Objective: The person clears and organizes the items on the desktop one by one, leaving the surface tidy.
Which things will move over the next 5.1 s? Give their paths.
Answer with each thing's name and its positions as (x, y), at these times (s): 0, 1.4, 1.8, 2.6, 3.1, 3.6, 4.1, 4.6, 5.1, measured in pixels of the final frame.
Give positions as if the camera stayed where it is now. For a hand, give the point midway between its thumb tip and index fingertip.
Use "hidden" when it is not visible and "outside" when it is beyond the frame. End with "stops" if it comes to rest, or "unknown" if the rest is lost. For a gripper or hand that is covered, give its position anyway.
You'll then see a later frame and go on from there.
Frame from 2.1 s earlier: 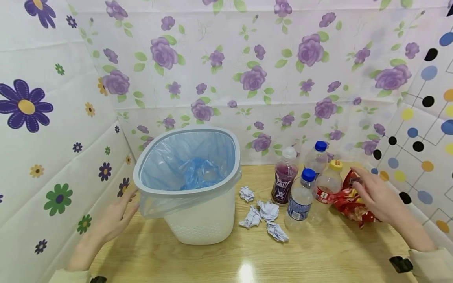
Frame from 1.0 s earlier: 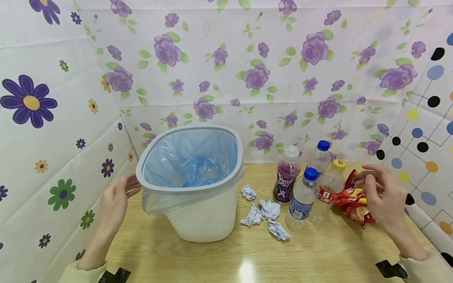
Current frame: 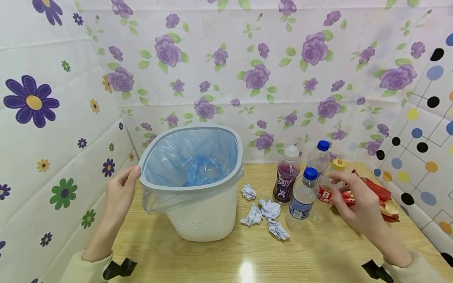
crumpled white paper ball: (279, 230) (277, 231) (275, 232) (274, 231) (273, 222) (273, 213) (274, 200) (275, 191) (273, 181)
right hand: (327, 182) (268, 225) (267, 229) (266, 230) (262, 217) (261, 207) (263, 197) (264, 187) (261, 177)

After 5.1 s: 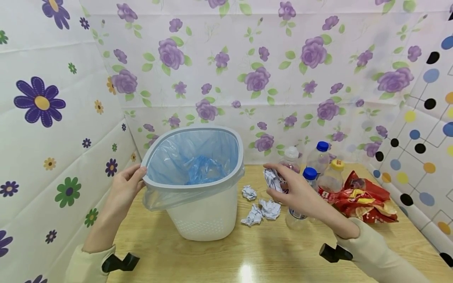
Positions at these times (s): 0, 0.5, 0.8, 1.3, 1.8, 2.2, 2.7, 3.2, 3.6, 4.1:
crumpled white paper ball: (273, 180) (268, 169) (264, 161) (256, 148) (240, 142) hidden hidden hidden hidden hidden
right hand: (261, 176) (257, 164) (253, 158) (245, 146) (231, 140) (223, 141) (238, 139) (248, 160) (247, 189) (247, 207)

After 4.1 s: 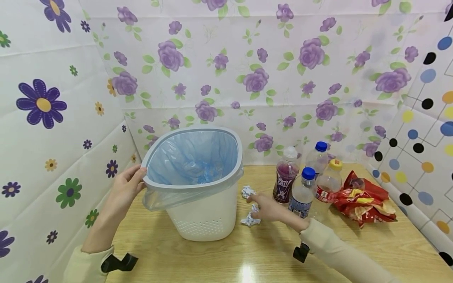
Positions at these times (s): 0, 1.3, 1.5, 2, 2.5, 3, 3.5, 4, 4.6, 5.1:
crumpled white paper ball: (251, 218) (252, 216) (253, 209) (256, 198) (258, 195) (261, 191) (263, 186) (263, 175) (261, 157) (247, 146)
right hand: (246, 207) (251, 216) (250, 210) (252, 200) (254, 197) (254, 192) (255, 187) (256, 175) (254, 157) (242, 144)

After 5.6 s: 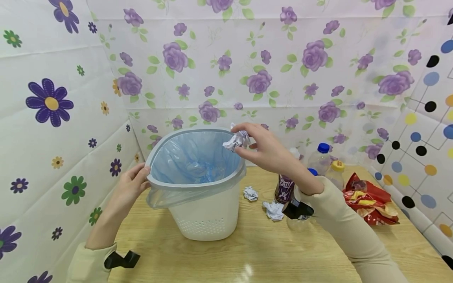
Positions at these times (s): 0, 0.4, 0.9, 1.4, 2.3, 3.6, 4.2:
crumpled white paper ball: (274, 211) (274, 211) (274, 211) (274, 211) (274, 211) (265, 209) (265, 205)
right hand: (230, 140) (225, 140) (229, 140) (249, 151) (262, 202) (259, 210) (258, 205)

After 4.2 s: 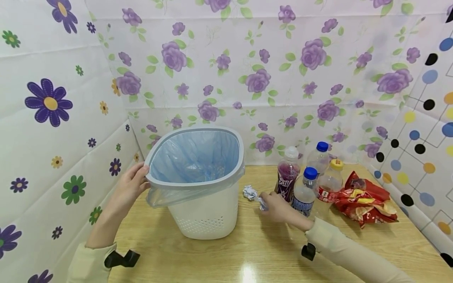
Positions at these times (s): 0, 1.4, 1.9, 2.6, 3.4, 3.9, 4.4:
crumpled white paper ball: (263, 204) (260, 191) (263, 184) (266, 174) (264, 161) (263, 155) (257, 145)
right hand: (257, 204) (255, 190) (256, 183) (257, 172) (257, 160) (257, 154) (250, 146)

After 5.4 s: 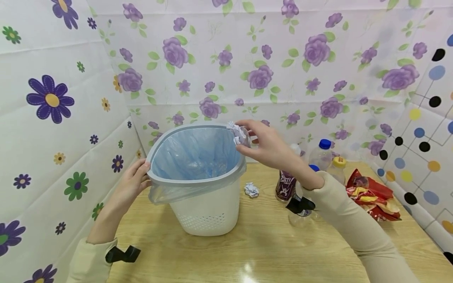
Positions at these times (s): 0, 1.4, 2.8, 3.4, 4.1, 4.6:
crumpled white paper ball: (251, 189) (251, 189) (251, 189) (251, 189) (255, 198) (258, 204)
right hand: (234, 135) (250, 134) (247, 176) (245, 183) (242, 190) (246, 196)

